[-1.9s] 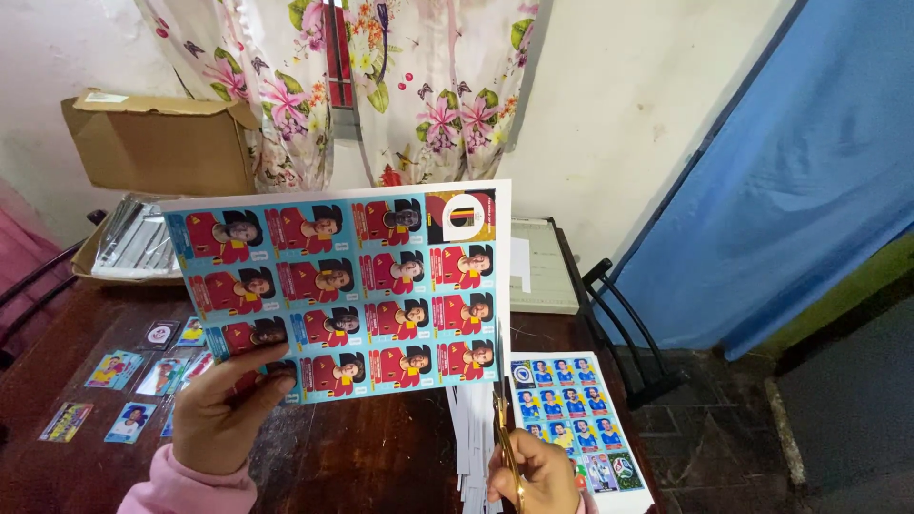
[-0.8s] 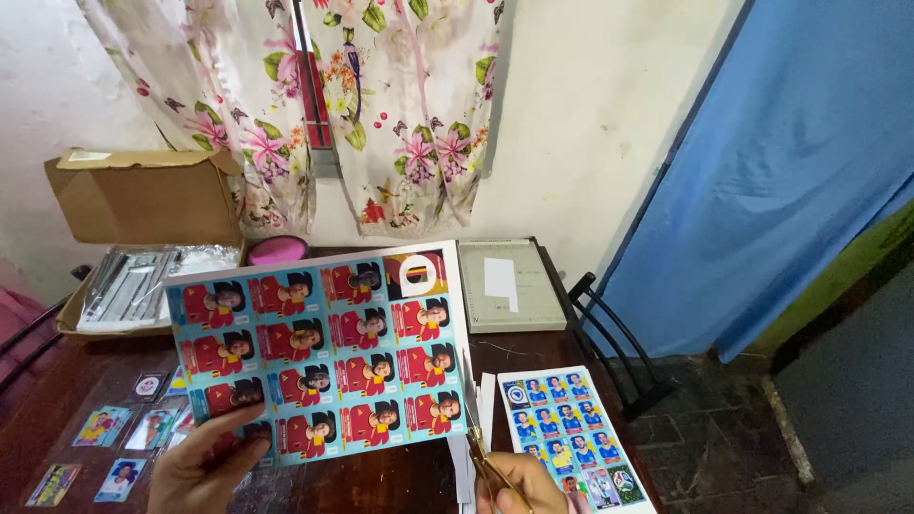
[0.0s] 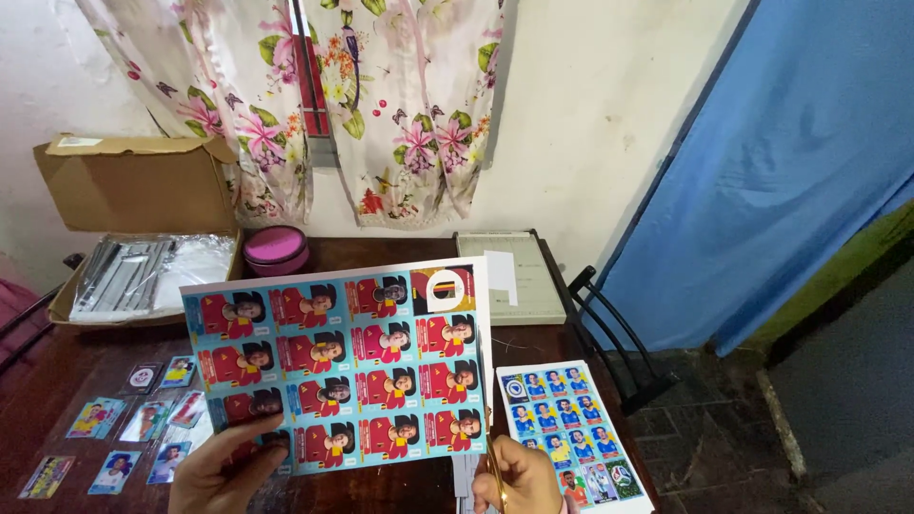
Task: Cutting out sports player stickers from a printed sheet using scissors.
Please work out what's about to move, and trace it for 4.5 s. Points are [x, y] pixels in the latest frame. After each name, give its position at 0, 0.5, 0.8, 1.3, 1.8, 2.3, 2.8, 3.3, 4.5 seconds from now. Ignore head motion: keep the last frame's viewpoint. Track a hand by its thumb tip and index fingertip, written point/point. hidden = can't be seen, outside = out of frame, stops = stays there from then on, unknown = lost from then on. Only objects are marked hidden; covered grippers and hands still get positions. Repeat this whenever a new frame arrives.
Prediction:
sticker sheet of red-jersey players: [347, 368] [346, 366] [348, 380] [363, 398] [362, 398] [363, 401] [371, 425] [349, 401] [326, 288]
gold-handled scissors: [487, 431] [486, 432] [487, 428] [501, 418] [499, 417] [495, 420] [476, 419] [501, 295] [486, 400]
left hand: [276, 457]/[275, 421] [277, 458]/[274, 421] [277, 465]/[277, 432] [284, 475]/[288, 443] [283, 476]/[287, 445] [285, 481]/[288, 449] [304, 500]/[307, 464] [263, 470]/[272, 434] [288, 372]/[278, 328]
right hand: [474, 480]/[485, 479] [465, 479]/[496, 482] [479, 472]/[475, 460] [490, 464]/[470, 436] [478, 465]/[480, 454] [477, 458]/[485, 457] [461, 447]/[475, 461] [476, 352]/[493, 345] [474, 447]/[481, 448]

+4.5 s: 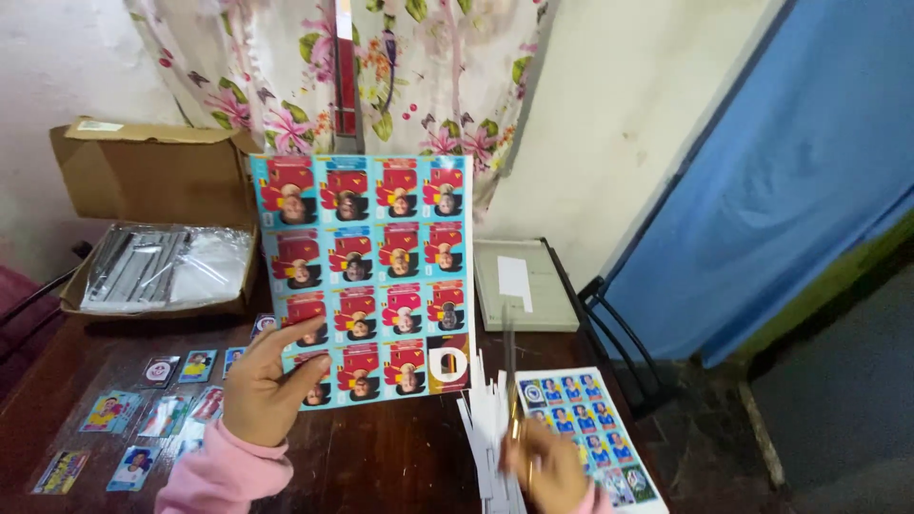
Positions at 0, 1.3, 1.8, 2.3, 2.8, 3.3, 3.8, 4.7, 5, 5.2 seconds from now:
sticker sheet of red-jersey players: [371, 284] [380, 285] [384, 289] [385, 290] [386, 292] [382, 307] [377, 332] [387, 347] stops
gold-handled scissors: [513, 403] [500, 444] [501, 450] [504, 451] [500, 453] [493, 447] [489, 442] [498, 440] stops
left hand: [331, 365]/[324, 321] [341, 377]/[325, 331] [342, 382]/[327, 337] [343, 382]/[327, 337] [341, 383]/[324, 338] [337, 393]/[321, 346] [322, 417]/[318, 370] [331, 436]/[327, 391] stops
right hand: [503, 447]/[506, 450] [508, 506]/[501, 499] outside/[498, 504] outside/[503, 508] [487, 513]/outside [488, 510]/[497, 510] [521, 504]/[499, 506] [487, 502]/[495, 502] [480, 499]/[494, 501] [479, 499]/[495, 503]

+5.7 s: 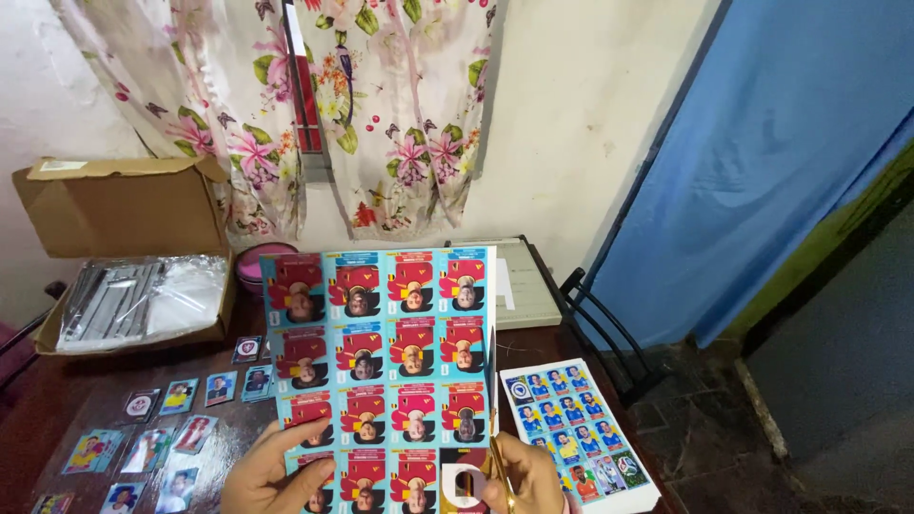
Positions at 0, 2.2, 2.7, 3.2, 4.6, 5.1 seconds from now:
sticker sheet of red-jersey players: [386, 383] hidden [413, 432] [397, 420] [308, 343] [309, 344]
gold-handled scissors: [494, 435] [497, 412] [502, 404] [495, 304] [500, 432] [499, 431]
right hand: [486, 477]/[468, 457] [481, 447]/[482, 440] [483, 448]/[503, 459] [493, 353]/[502, 339] [515, 505]/[513, 492] [511, 507]/[513, 489]

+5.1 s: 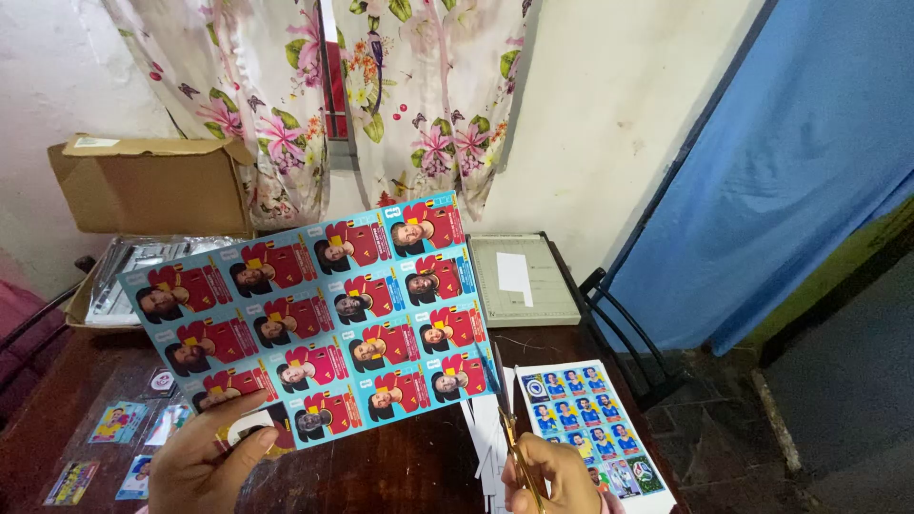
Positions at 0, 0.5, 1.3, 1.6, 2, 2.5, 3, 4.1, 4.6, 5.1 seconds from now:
sticker sheet of red-jersey players: [326, 327] [325, 327] [317, 327] [317, 327] [318, 329] [317, 329] [318, 329] [313, 328] [316, 337] [327, 348]
right hand: [517, 499]/[518, 482] [522, 501]/[521, 494] [532, 508]/[525, 494] [522, 506]/[522, 497] [524, 506]/[525, 497] [523, 507]/[526, 500] [514, 510]/[524, 501] [494, 508]/[521, 503] [507, 511]/[516, 492] [509, 507]/[514, 486]

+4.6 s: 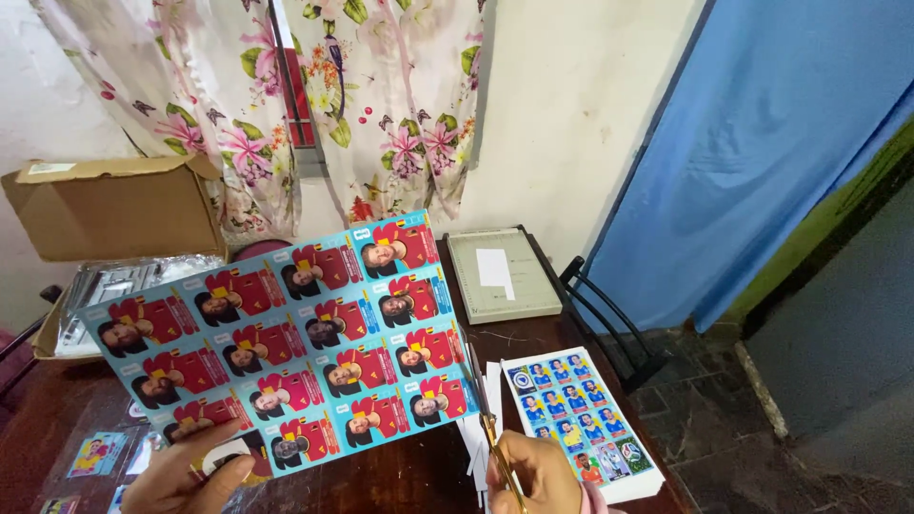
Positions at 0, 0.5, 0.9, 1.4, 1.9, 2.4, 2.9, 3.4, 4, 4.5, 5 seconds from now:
sticker sheet of red-jersey players: [293, 350] [305, 360] [304, 360] [297, 356] [306, 352] [352, 391] [378, 426] [386, 430] [385, 442] [389, 442] [363, 433]
gold-handled scissors: [487, 421] [488, 418] [487, 420] [504, 392] [513, 338] [498, 298] [482, 293] [486, 375] [483, 372] [488, 364] [523, 338]
left hand: [240, 459]/[231, 425] [244, 469]/[237, 437] [244, 469]/[236, 437] [242, 469]/[235, 433] [267, 472]/[255, 433] [241, 493]/[242, 462] [318, 472]/[320, 425] [331, 471]/[323, 430] [331, 481]/[324, 439] [336, 480]/[327, 436] [309, 483]/[301, 435]
right hand: [494, 503]/[504, 483] [496, 499]/[502, 478] [484, 496]/[501, 483] [490, 443]/[500, 443] [492, 389]/[490, 395] [478, 355]/[482, 347] [479, 352]/[482, 354] [483, 431]/[463, 410] [477, 436]/[472, 424] [475, 424]/[472, 416] [491, 379]/[492, 377]

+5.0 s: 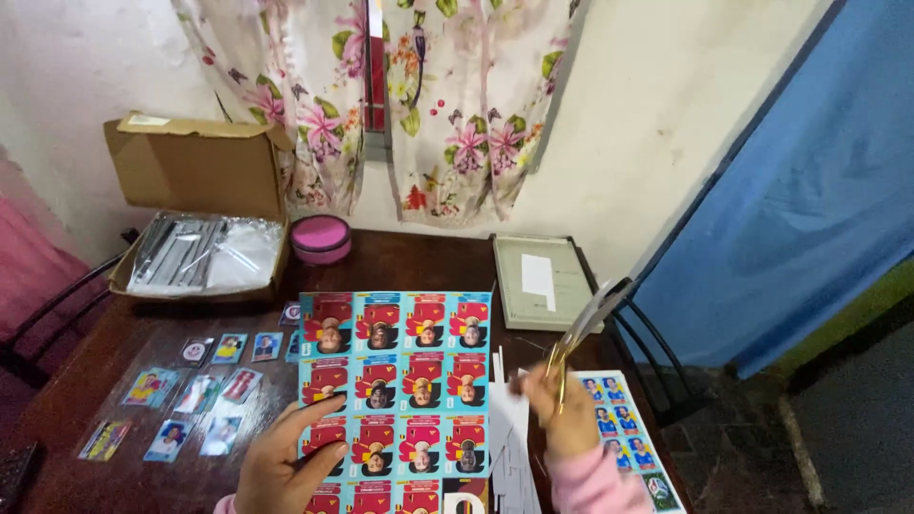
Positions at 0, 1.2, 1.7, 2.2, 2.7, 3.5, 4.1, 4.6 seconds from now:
sticker sheet of red-jersey players: [397, 411] [393, 356] [428, 391] [353, 361] [351, 451] [379, 384] stops
gold-handled scissors: [566, 347] [538, 334] [475, 261] [520, 319] [546, 374] [576, 382] [700, 437] [692, 496]
left hand: [340, 449]/[339, 402] [343, 407]/[312, 388] [353, 434]/[360, 422] [328, 428]/[323, 411] [316, 469]/[303, 450] [534, 375]/[535, 367] [549, 323]/[541, 313] [483, 334]/[464, 338]
right hand: [527, 382]/[528, 381] [496, 376]/[508, 370] [481, 317]/[502, 304] [511, 365]/[557, 323] [540, 409]/[587, 372] [585, 418]/[610, 378] [679, 478]/[729, 451] outside

